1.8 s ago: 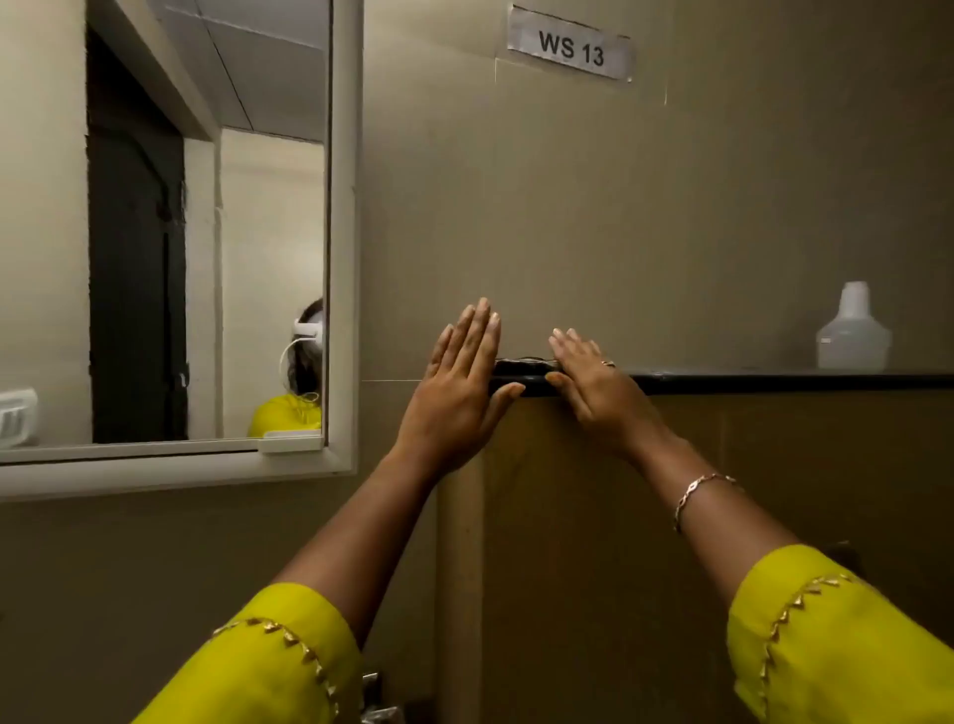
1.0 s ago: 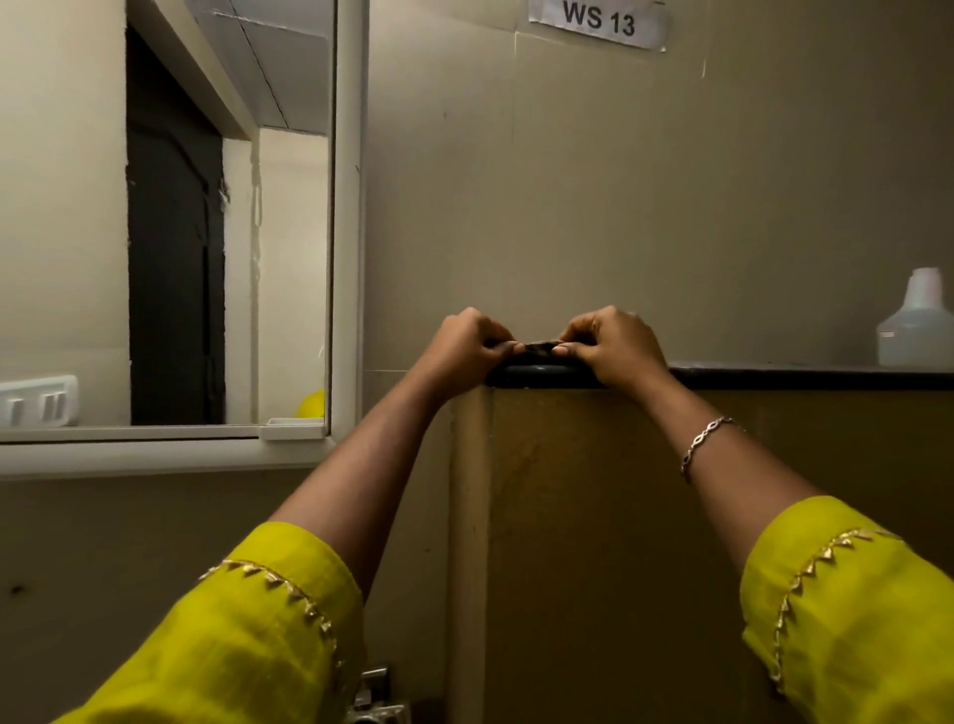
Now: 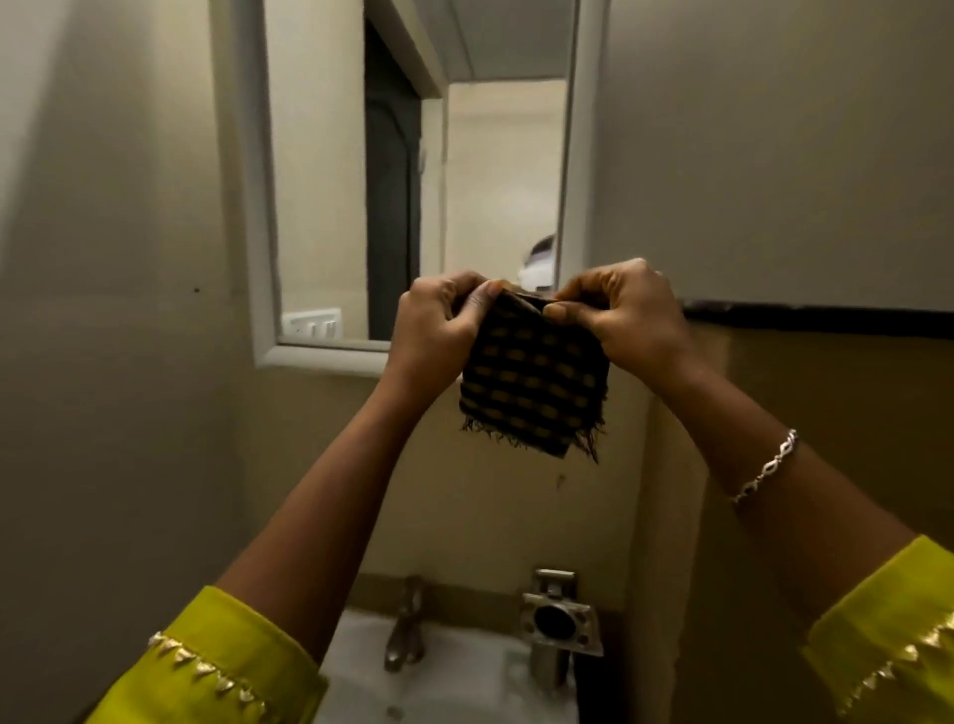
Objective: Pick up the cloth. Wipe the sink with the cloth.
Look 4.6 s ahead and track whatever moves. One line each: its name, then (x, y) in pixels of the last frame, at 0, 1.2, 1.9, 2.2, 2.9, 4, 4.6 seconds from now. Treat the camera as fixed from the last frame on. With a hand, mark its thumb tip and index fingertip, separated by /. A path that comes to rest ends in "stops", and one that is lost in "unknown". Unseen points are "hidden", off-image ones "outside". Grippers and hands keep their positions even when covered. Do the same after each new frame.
dark checkered cloth: (534, 375) outside outside (336, 593) (358, 663) (300, 640) (308, 636)
left hand: (498, 281)/(508, 300) (264, 666)/(264, 677) outside outside outside outside outside
right hand: (539, 305)/(538, 303) outside outside (349, 601)/(338, 576) (335, 696)/(347, 650) (274, 654)/(286, 636) (282, 644)/(297, 622)

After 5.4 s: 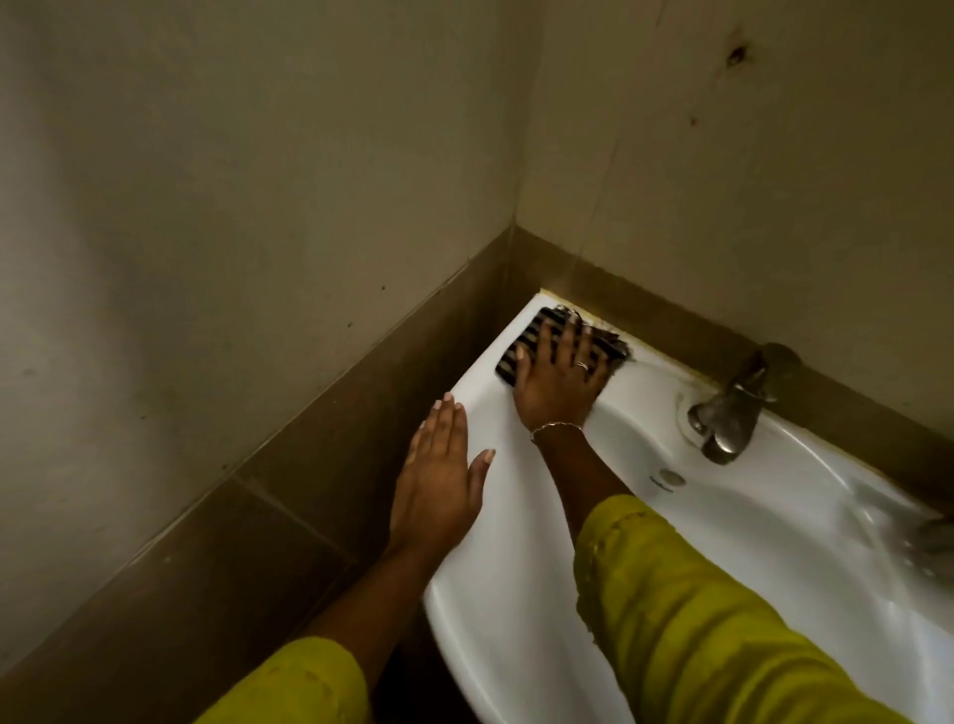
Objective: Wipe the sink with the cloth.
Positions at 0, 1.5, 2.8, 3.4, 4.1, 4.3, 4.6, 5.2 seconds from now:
dark checkered cloth: (559, 348) (446, 447) (543, 715) outside outside outside outside (885, 586)
left hand: (495, 449)/(457, 399) (387, 423)/(419, 431) (521, 548)/(474, 505) (512, 552)/(477, 509) (512, 544)/(481, 505) (514, 550)/(477, 507) (508, 562)/(469, 518) (533, 582)/(504, 521)
right hand: (524, 349)/(551, 322) (404, 452)/(454, 398) outside/(520, 672) outside outside outside outside (862, 606)/(917, 581)

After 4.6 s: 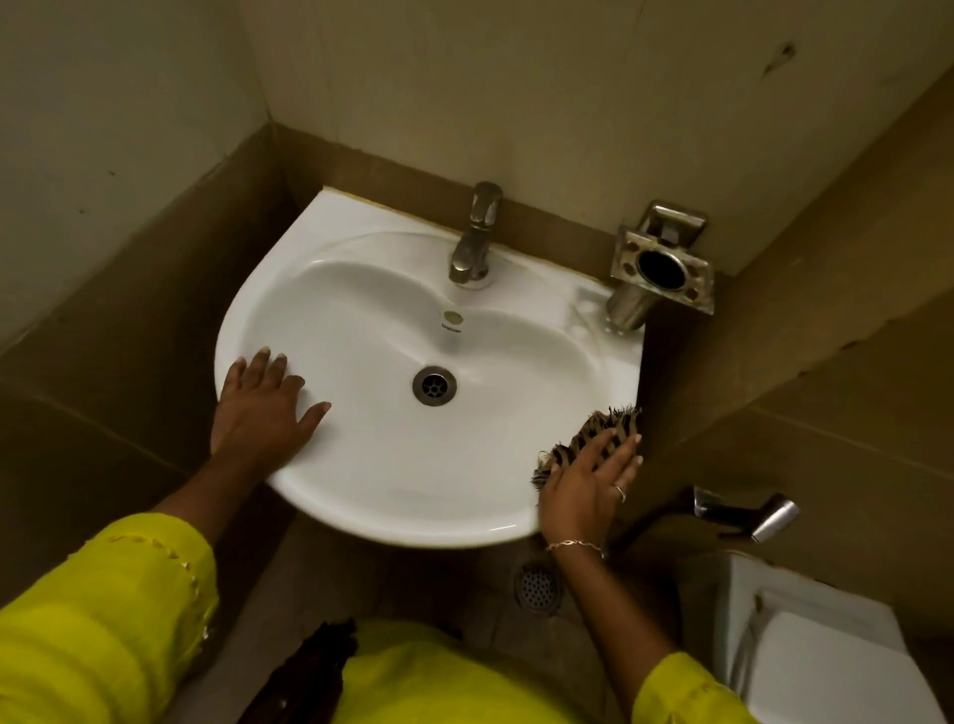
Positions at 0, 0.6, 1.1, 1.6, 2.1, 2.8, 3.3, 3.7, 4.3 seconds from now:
dark checkered cloth: (589, 449) (602, 351) (603, 320) (567, 300) (512, 299) (421, 271) (329, 287) (295, 315) (312, 315)
left hand: (322, 406)/(291, 389) (337, 407)/(320, 382) (344, 390)/(323, 379) (330, 403)/(313, 386) (326, 395)/(312, 379) (313, 357)/(294, 328) (264, 329)/(234, 301) (245, 327)/(221, 303) (242, 328)/(224, 304)
right hand: (559, 464)/(614, 428) (589, 368)/(620, 342) (572, 301)/(610, 289) (533, 279)/(573, 272) (465, 301)/(492, 285) (386, 284)/(394, 236) (285, 275)/(322, 251) (284, 298)/(320, 276) (292, 301)/(335, 303)

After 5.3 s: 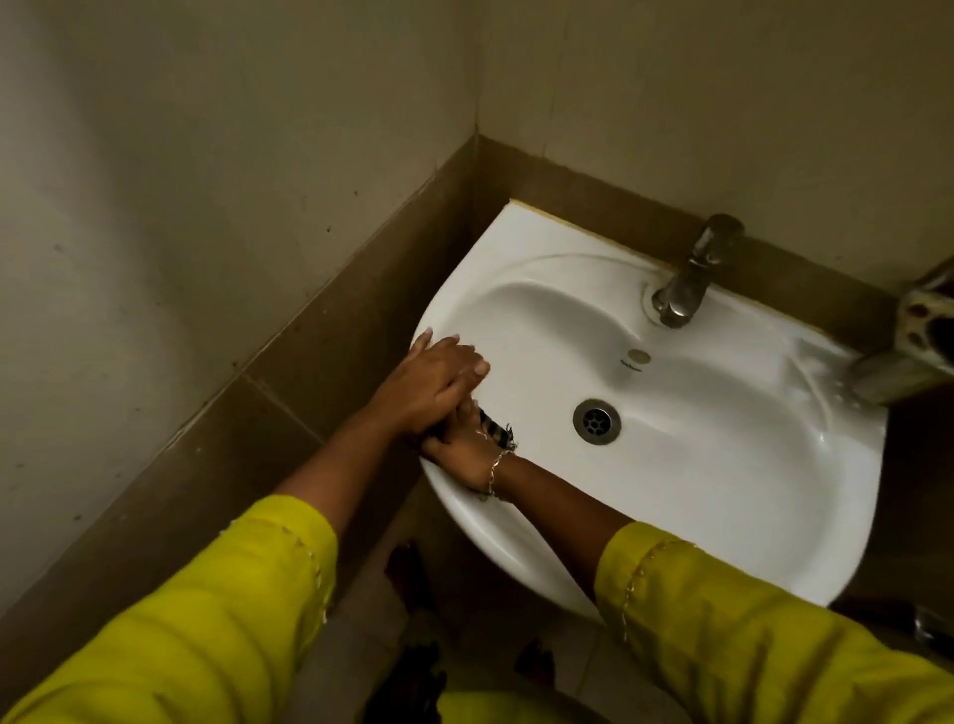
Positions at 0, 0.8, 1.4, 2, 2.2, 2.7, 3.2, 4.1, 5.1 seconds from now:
dark checkered cloth: (474, 424) (600, 559) (773, 509) (678, 372) (647, 357) (736, 418) (713, 520) (495, 398) (593, 326)
left hand: (481, 360)/(482, 349) (519, 414)/(489, 399) (519, 416)/(487, 398) (527, 415)/(488, 395) (527, 413)/(488, 393) (519, 407)/(488, 391) (520, 404)/(488, 394) (498, 377)/(484, 344) (495, 383)/(473, 337)
right hand: (395, 432)/(431, 381) (576, 587)/(563, 525) (770, 550)/(743, 525) (709, 382)/(673, 388) (666, 365)/(637, 376) (735, 464)/(733, 434) (678, 566)/(658, 514) (442, 430)/(431, 404) (600, 360)/(577, 307)

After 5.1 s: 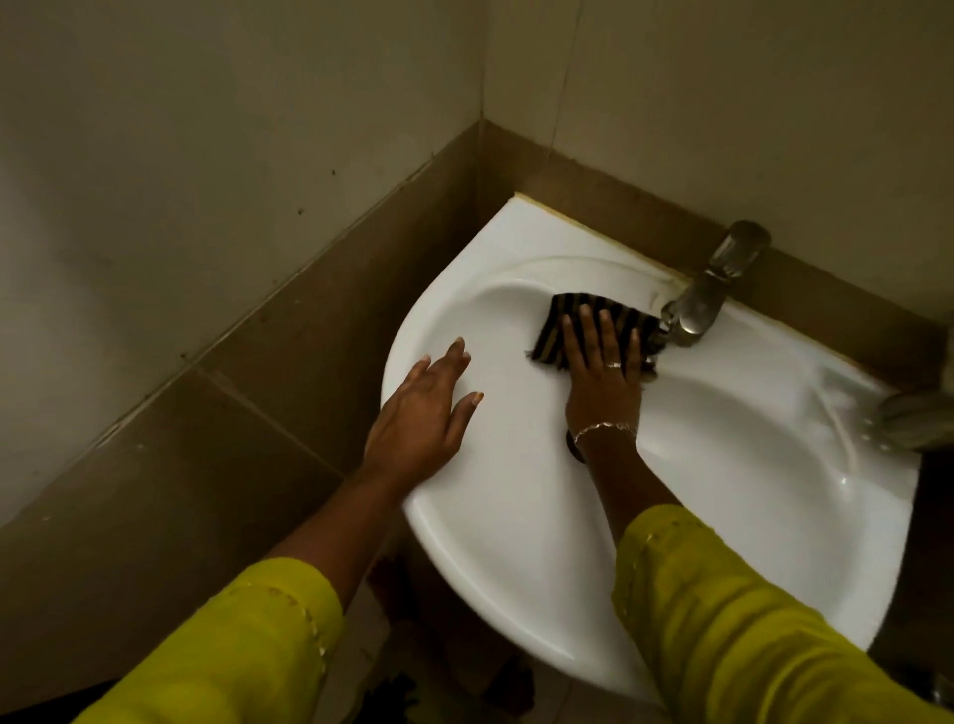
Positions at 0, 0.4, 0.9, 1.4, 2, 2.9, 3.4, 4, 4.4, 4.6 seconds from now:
dark checkered cloth: (593, 334) (597, 351) (509, 348) (490, 377) (502, 482) (713, 557) (706, 416) (695, 423) (703, 512) (653, 554)
left hand: (476, 391)/(458, 339) (485, 396)/(464, 353) (486, 396)/(458, 358) (497, 398)/(464, 337) (496, 402)/(468, 370) (495, 404)/(465, 377) (492, 408)/(465, 382) stops
right hand: (598, 372)/(577, 313) (555, 382)/(576, 320) (471, 360)/(493, 320) (478, 364)/(490, 354) (455, 506)/(465, 447) (682, 599)/(658, 535) (731, 435)/(709, 412) (692, 472)/(652, 456) (675, 551)/(653, 507) (632, 586)/(604, 536)

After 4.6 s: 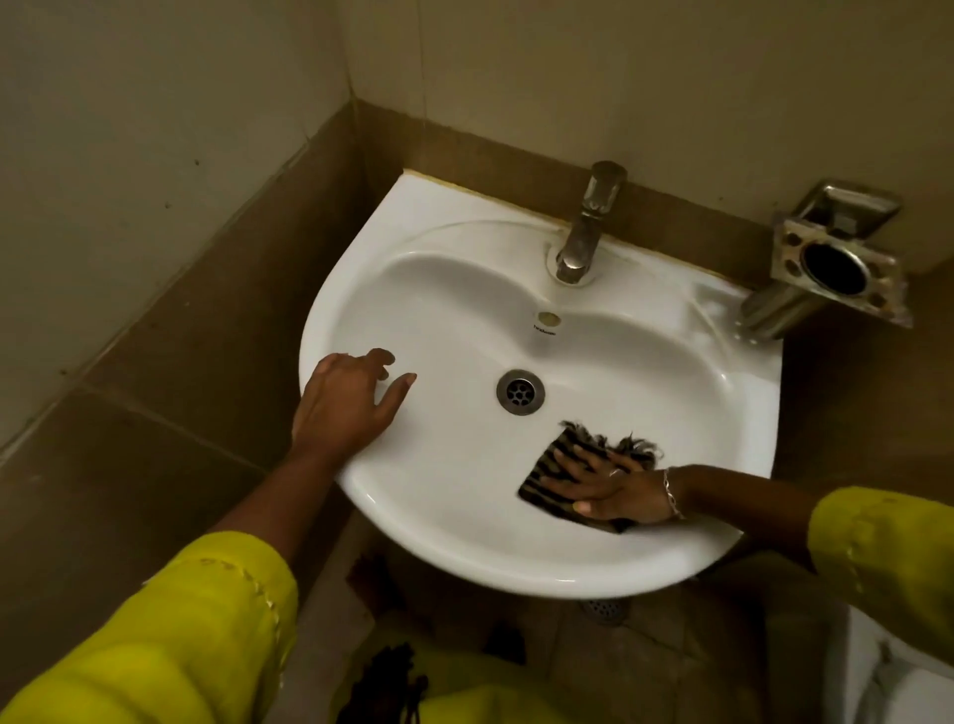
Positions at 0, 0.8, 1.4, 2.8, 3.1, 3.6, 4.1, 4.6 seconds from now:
dark checkered cloth: (584, 478) (413, 356) (469, 306) (580, 430) (588, 388) (541, 398) (484, 392) (595, 424)
right hand: (569, 509)/(542, 474) (388, 399)/(373, 353) (484, 331)/(458, 302) (573, 457)/(561, 435) (586, 418)/(568, 404) (535, 381)/(533, 368) (482, 418)/(442, 388) (603, 437)/(575, 430)

